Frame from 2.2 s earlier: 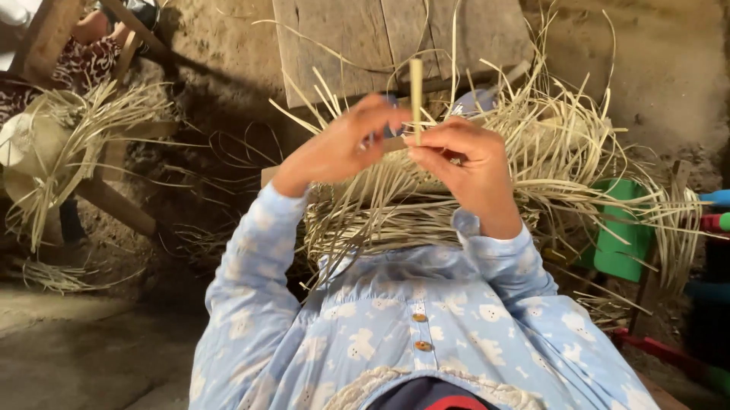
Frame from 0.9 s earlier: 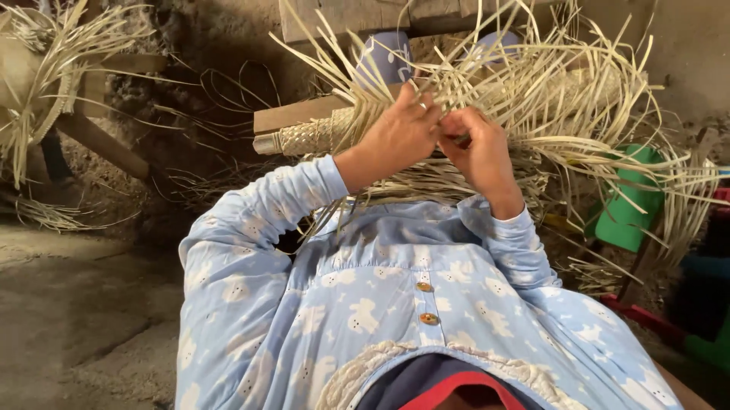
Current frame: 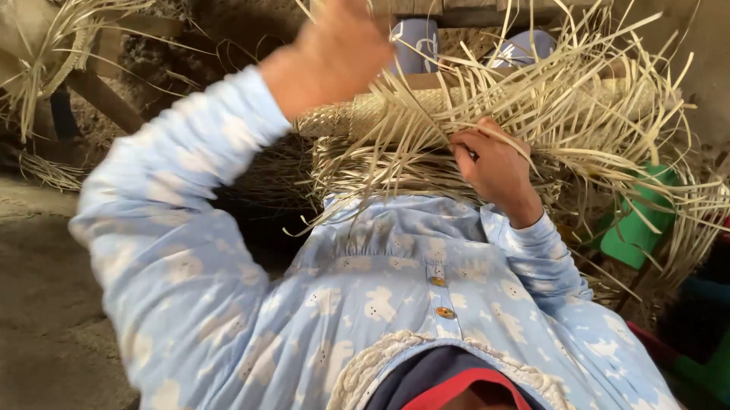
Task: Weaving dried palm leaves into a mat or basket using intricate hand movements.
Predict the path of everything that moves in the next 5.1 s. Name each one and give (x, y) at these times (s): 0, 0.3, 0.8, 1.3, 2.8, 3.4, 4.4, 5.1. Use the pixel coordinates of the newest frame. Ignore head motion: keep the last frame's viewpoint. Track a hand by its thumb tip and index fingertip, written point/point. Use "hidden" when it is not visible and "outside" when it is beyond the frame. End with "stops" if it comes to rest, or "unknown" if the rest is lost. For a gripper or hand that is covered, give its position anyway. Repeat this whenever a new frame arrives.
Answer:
partly woven palm leaf mat: (485, 110) (482, 109) (503, 105) (507, 102) (501, 111) stops
left hand: (363, 64)/(361, 54) (373, 35)/(368, 38) (434, 94)/(430, 91) (421, 88)/(424, 98) (422, 89)/(404, 102) (430, 101)/(418, 108) (433, 102)/(422, 117) (421, 97)/(416, 110)
right hand: (457, 145)/(453, 142) (460, 144)/(458, 140) (471, 125)/(468, 122) (463, 104)/(456, 98) (434, 133)/(424, 123) (424, 142)/(417, 127) (448, 127)/(438, 125) (463, 115)/(455, 109)

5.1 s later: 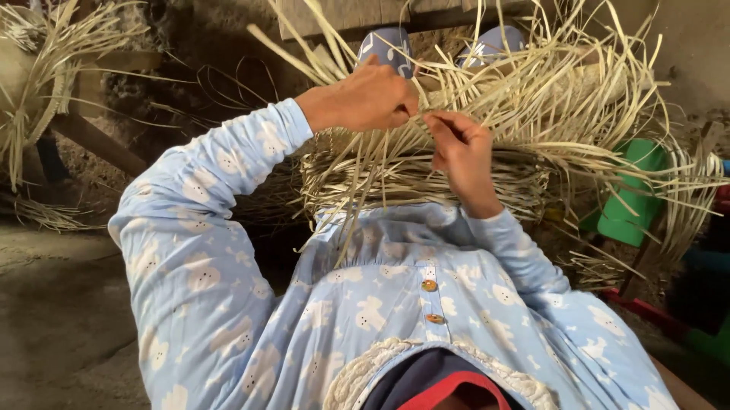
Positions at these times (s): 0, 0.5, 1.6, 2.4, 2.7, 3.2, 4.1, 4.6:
left hand: (394, 109)/(390, 122) (394, 106)/(392, 120) (397, 107)/(382, 120) (401, 113)/(392, 123) (402, 113)/(389, 121) (402, 111)/(391, 123) (410, 112)/(392, 118) (409, 111)/(390, 120)
right hand: (435, 122)/(427, 117) (427, 116)/(425, 115) (410, 138)/(404, 137) (431, 118)/(426, 112) (431, 123)/(429, 119) (428, 120)/(433, 127) (483, 133)/(474, 128) (413, 140)/(405, 138)

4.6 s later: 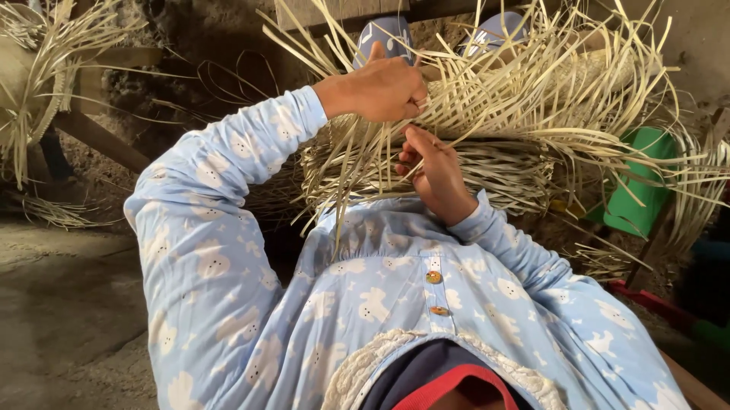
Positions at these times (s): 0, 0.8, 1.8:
right hand: (414, 134)/(407, 132) (438, 116)/(431, 110) (433, 115)/(441, 111)

